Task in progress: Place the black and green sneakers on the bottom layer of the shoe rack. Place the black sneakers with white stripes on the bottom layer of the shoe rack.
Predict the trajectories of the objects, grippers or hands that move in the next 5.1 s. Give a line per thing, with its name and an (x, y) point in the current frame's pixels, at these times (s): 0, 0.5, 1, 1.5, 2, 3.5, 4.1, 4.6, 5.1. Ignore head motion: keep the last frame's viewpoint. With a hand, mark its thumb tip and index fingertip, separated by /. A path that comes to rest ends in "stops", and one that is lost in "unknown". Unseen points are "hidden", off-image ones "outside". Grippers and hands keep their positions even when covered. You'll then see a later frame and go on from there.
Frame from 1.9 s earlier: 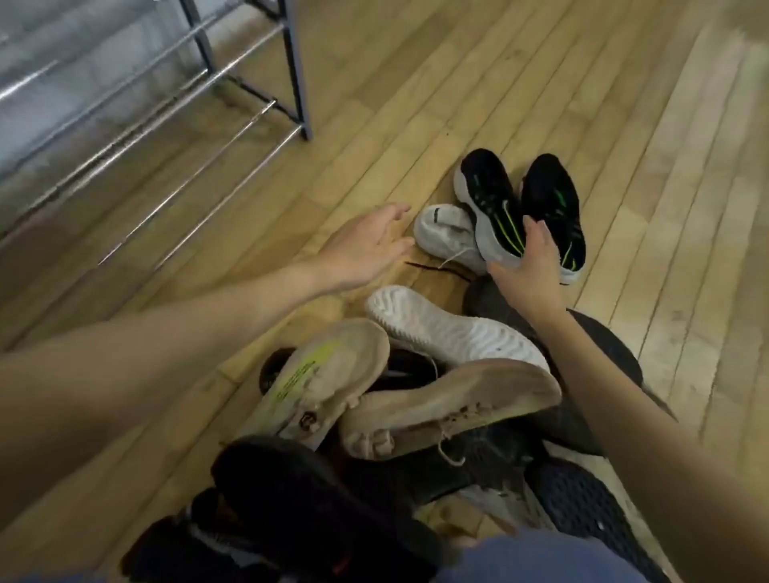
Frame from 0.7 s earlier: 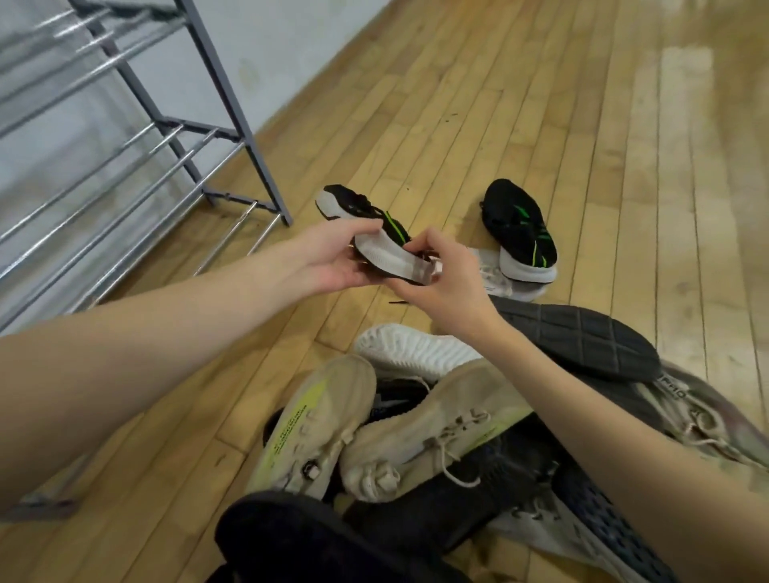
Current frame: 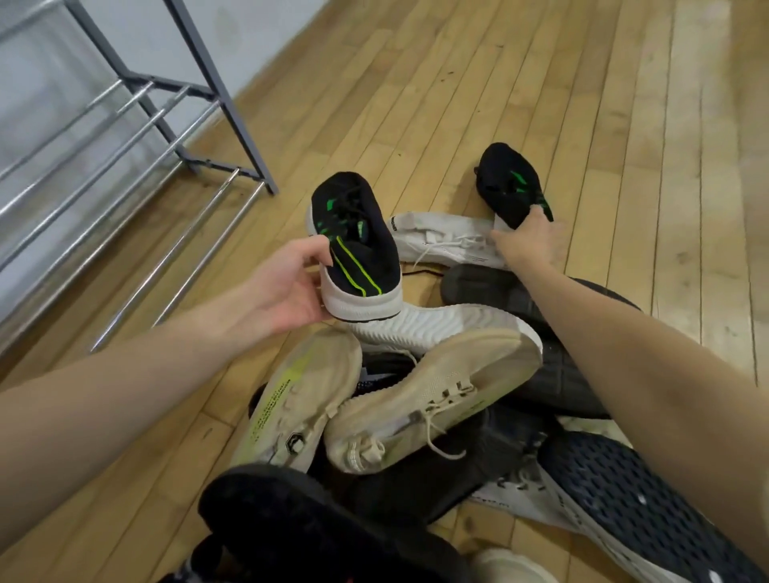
black and green sneaker: (354, 246) (242, 299) (49, 383) (11, 400) outside outside stops
black and green sneaker: (512, 192) (369, 201) (160, 277) (88, 314) (85, 322) stops
black sneaker with white stripes: (192, 563) (192, 563) (192, 563) (192, 563) (192, 563) outside (33, 557) (35, 471) (35, 504)
black sneaker with white stripes: (382, 370) (382, 370) (382, 370) (382, 370) (382, 370) (382, 370) (382, 370) (382, 370) (338, 380)
beige sneaker with black emblem: (298, 399) (298, 399) (298, 399) (298, 399) (298, 399) (308, 384) (302, 375) (304, 307) (282, 267)
left hand: (337, 271)/(347, 261) (231, 353)/(261, 322) (62, 420)/(71, 395) (26, 427)/outside (27, 449)/outside outside/(167, 567) (30, 489)/(46, 435) outside outside
right hand: (489, 232)/(524, 219) (378, 241)/(387, 215) (178, 317)/(188, 268) (102, 354)/(122, 308) (135, 369)/(135, 305) (269, 445)/(271, 396) (274, 325)/(307, 308) (342, 288)/(353, 276) (283, 444)/(264, 382)

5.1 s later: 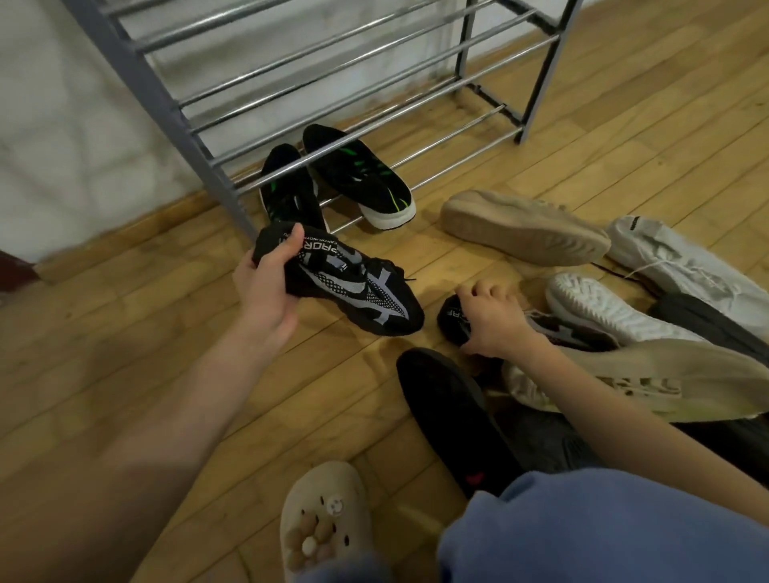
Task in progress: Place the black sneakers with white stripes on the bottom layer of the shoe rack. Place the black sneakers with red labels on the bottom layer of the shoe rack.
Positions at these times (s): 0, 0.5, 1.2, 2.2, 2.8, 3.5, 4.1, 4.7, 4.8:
black sneaker with white stripes: (342, 279) (334, 303) (337, 317) (447, 136) (427, 123) (427, 125) (429, 139) stops
black sneaker with white stripes: (523, 327) (464, 243) (468, 274) (532, 138) (477, 107) stops
black sneaker with red labels: (457, 421) (457, 421) (457, 421) (457, 421) (457, 421) (457, 421) (484, 455) (498, 423) (513, 407)
left hand: (307, 232)/(295, 236) (273, 273)/(276, 286) (287, 306)/(283, 315) (427, 162)/(410, 171) (426, 145)/(412, 163) (428, 152)/(424, 163) (439, 340)/(428, 334) (503, 307)/(484, 310) (534, 289)/(510, 289)
right hand: (461, 347)/(465, 293) (445, 301)/(398, 257) (421, 322)/(483, 274) (520, 166)/(551, 139) (479, 139)/(500, 100) (494, 164)/(515, 123) (535, 286)/(534, 261) (516, 389)/(518, 373) (541, 380)/(538, 370)

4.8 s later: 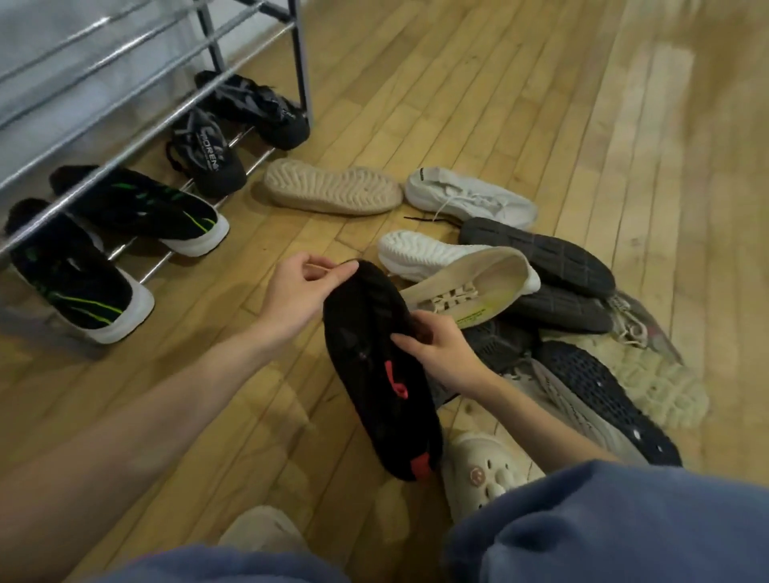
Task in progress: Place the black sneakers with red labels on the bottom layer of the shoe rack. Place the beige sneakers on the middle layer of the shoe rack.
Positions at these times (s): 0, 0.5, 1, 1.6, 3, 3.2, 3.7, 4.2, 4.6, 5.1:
black sneaker with red labels: (382, 367) (404, 292) (325, 279) (237, 245) (38, 168) (2, 192) outside outside outside outside
black sneaker with red labels: (495, 346) (495, 346) (457, 360) (368, 277) (224, 94) (140, 100) (24, 85) (36, 102) (48, 109) (48, 109)
beige sneaker with loose laces: (466, 288) (466, 288) (466, 288) (466, 288) (466, 288) (466, 288) (466, 288) (466, 288) (466, 288) (389, 252)
left hand: (354, 260)/(339, 267) (382, 321)/(371, 314) (302, 303)/(301, 295) (212, 264)/(214, 261) (50, 230)/(74, 223) (13, 230)/(46, 224) outside outside (203, 296)/(184, 305) (323, 301)/(326, 295)
right hand: (395, 333)/(391, 326) (442, 268)/(430, 270) (417, 431)/(369, 375) (312, 260)/(330, 195) (239, 137)/(305, 98) (153, 131)/(216, 91) (35, 112)/(103, 80) (71, 171)/(121, 109) (271, 228)/(281, 186) (422, 300)/(424, 238)

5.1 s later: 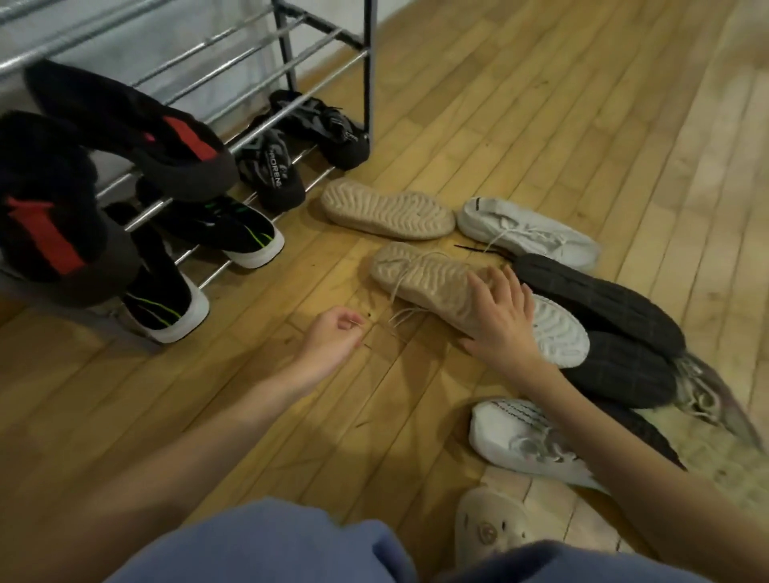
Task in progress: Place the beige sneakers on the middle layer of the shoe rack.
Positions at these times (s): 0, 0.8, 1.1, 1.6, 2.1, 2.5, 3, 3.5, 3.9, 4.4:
beige sneaker with black emblem: (387, 210) (387, 210) (387, 210) (382, 208) (369, 169) (418, 234) (441, 206) (371, 61) (314, 39) outside
beige sneaker with loose laces: (435, 284) (391, 287) (361, 309) (290, 278) (267, 280) (280, 292) (309, 251) (281, 76) (244, 67) (257, 50)
left hand: (364, 329)/(368, 323) (303, 271)/(278, 255) (316, 316)/(286, 284) (257, 327)/(266, 333) (234, 331)/(247, 332) (251, 337)/(263, 337) (281, 279)/(301, 282) (287, 103)/(302, 111) (259, 85)/(272, 100) (281, 59)/(290, 72)
right hand: (464, 337)/(473, 274) (428, 285)/(418, 301) (402, 285)/(401, 301) (382, 234)/(388, 183) (374, 205)/(393, 134) (411, 252)/(450, 224) (484, 218)/(477, 217) (423, 78)/(414, 78) (356, 43)/(360, 51) (374, 15)/(376, 22)

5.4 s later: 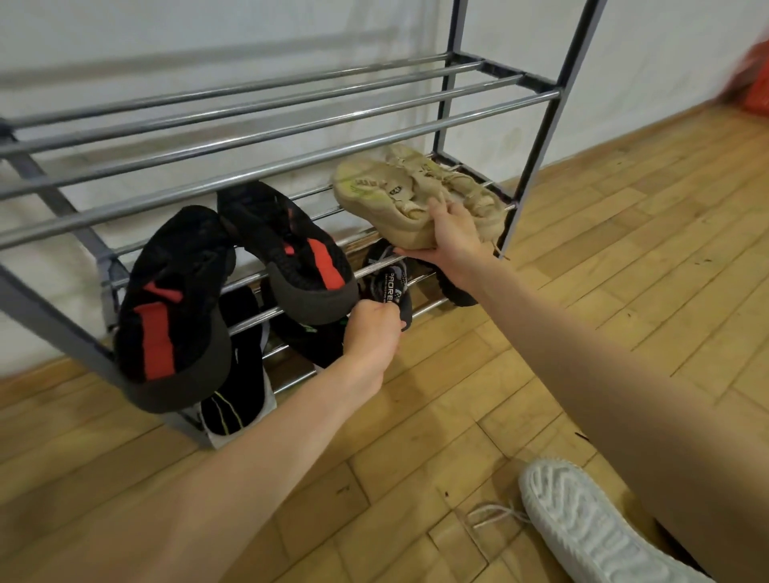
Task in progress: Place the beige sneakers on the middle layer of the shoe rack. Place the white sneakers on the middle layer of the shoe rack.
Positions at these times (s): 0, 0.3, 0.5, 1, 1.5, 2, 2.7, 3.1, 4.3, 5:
beige sneaker with black emblem: (390, 202) (393, 205) (392, 199) (406, 191) (409, 201) stops
white sneaker with ribbed sole: (595, 527) (595, 527) (595, 527) (595, 527) (595, 527) outside (558, 573) outside (409, 493) (329, 236)
white sneaker with black dashes: outside outside outside outside outside outside outside outside (558, 525) (633, 291)
left hand: (388, 314)/(401, 314) (432, 272)/(428, 255) (448, 252)/(418, 204) (440, 231)/(434, 215) (473, 418)/(486, 374) (521, 541)/(532, 463) (483, 535)/(479, 534) (456, 559)/(447, 564) (384, 495)/(375, 498) (224, 242)/(278, 301)
right hand: (427, 201)/(418, 204) (487, 222)/(494, 197) (470, 239)/(467, 210) (491, 219)/(488, 196) (521, 456)/(538, 402) outside/(621, 519) outside/(666, 579) outside (658, 516)/(652, 517) (759, 364)/outside

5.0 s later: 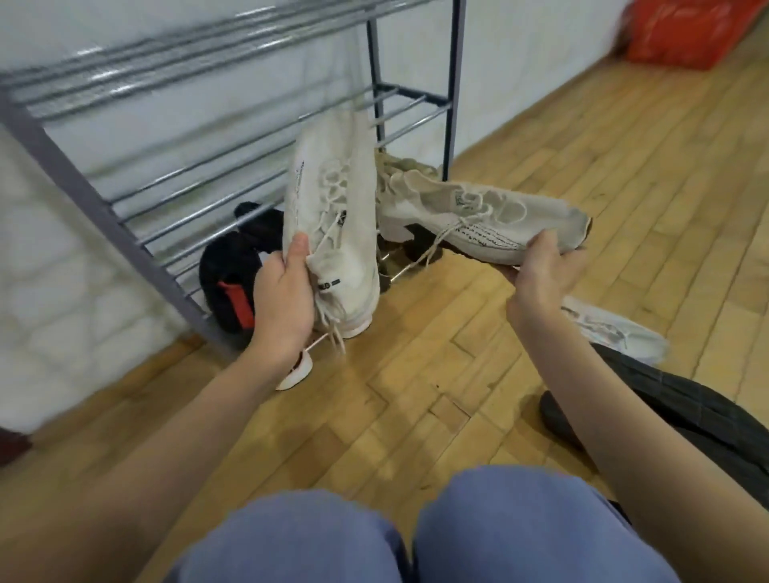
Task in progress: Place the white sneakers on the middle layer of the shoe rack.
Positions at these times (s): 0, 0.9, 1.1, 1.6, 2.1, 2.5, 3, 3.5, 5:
white sneaker with ribbed sole: (333, 222) (172, 181) (168, 193) (155, 193) (177, 207) hidden hidden hidden hidden
white sneaker with black dashes: (483, 219) (260, 111) (232, 134) (242, 165) (242, 165) hidden hidden hidden hidden
white sneaker with black dashes: (656, 518) (656, 518) (656, 518) (656, 518) (656, 518) (656, 518) (723, 552) (729, 571) (663, 368)
white sneaker with ribbed sole: (615, 332) (615, 332) (615, 332) (615, 332) (615, 332) (615, 332) (615, 332) (615, 332) (569, 322)
left hand: (296, 230)/(319, 254) (148, 185)/(189, 204) (144, 187)/(173, 211) (200, 206)/(179, 207) (414, 336)/(418, 318) (499, 354)/(504, 349) (572, 419)/(577, 402) (559, 436)/(587, 392) (539, 354)/(514, 318)
right hand: (537, 238)/(544, 237) (284, 137)/(315, 136) (249, 148)/(281, 147) (292, 237)/(294, 240) (520, 361)/(517, 359) (649, 434)/(639, 427) (680, 564)/(692, 530) (653, 573)/(647, 516) (648, 396)/(617, 388)

